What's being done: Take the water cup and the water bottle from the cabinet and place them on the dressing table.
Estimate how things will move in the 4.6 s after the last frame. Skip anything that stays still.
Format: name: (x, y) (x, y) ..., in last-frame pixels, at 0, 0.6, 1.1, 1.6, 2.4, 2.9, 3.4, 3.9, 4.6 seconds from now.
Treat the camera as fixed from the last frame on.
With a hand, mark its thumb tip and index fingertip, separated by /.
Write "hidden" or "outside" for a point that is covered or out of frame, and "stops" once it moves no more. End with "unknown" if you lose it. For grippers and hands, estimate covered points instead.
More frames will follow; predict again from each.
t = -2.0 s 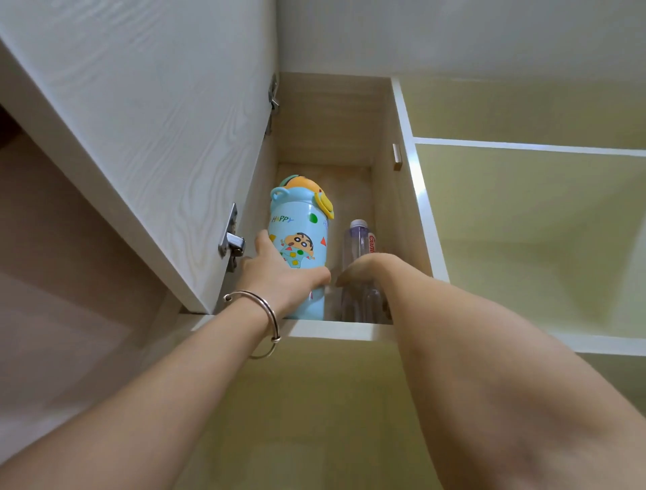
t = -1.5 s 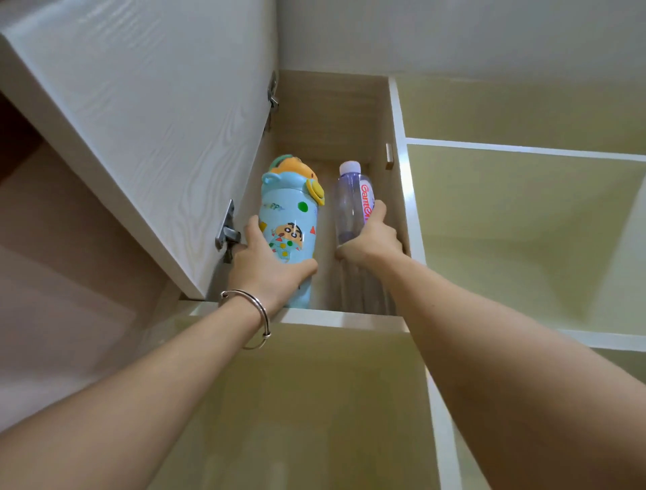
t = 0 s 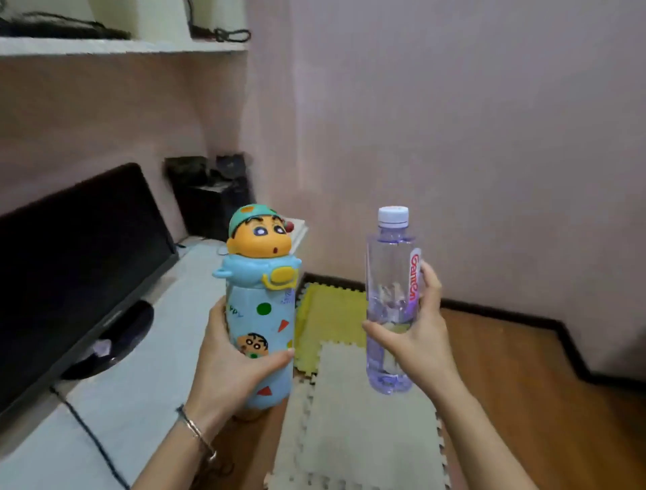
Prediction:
blue cartoon water cup: (260, 308) (623, 371) outside outside outside outside outside outside outside
clear plastic water bottle: (393, 301) outside outside outside outside outside outside outside outside
left hand: (300, 356)/(257, 300) outside/(610, 362) outside outside outside outside outside outside outside
right hand: (362, 327)/(407, 259) outside outside outside outside outside outside outside outside

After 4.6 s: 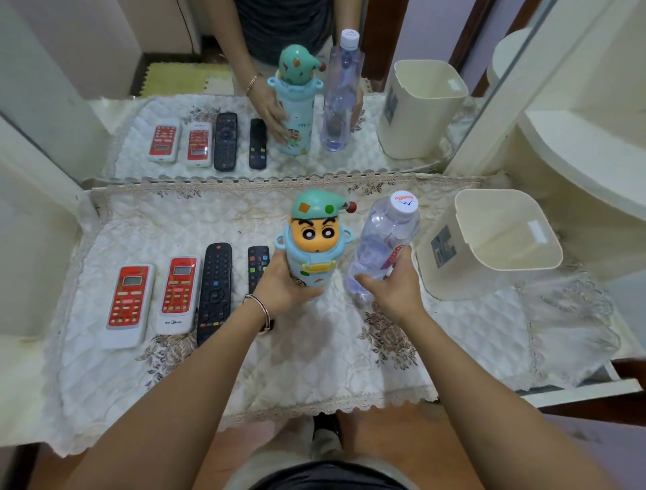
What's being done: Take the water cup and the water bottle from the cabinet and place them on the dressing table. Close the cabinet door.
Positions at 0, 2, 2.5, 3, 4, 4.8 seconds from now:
left hand: (326, 291)/(312, 251) (285, 445)/(288, 436) unknown
right hand: (358, 273)/(378, 248) outside outside outside unknown

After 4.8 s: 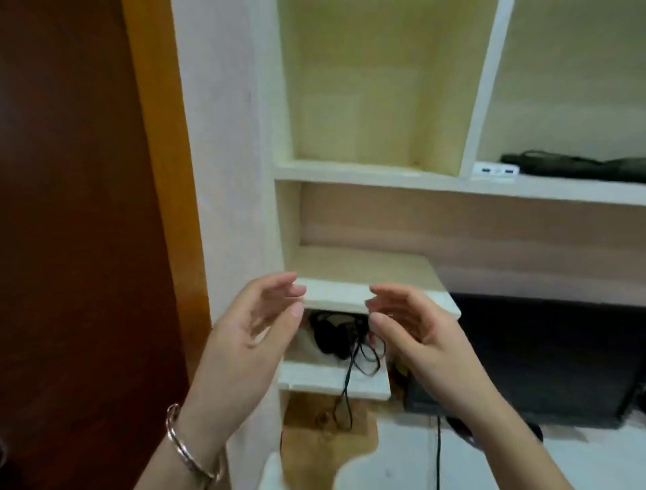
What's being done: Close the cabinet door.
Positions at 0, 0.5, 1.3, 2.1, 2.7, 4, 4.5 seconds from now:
left hand: (304, 304)/(307, 278) outside outside outside (454, 77)/(476, 55) outside outside
right hand: (369, 317)/(364, 294) outside outside outside (582, 54)/(581, 36) unknown

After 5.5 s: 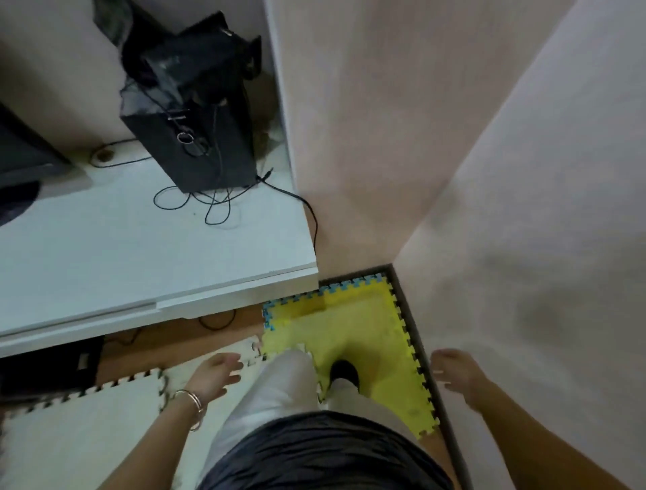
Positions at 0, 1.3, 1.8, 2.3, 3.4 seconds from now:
left hand: (235, 359)/(242, 358) (256, 291)/(256, 288) unknown
right hand: (434, 361)/(429, 360) (350, 200)/(346, 200) unknown

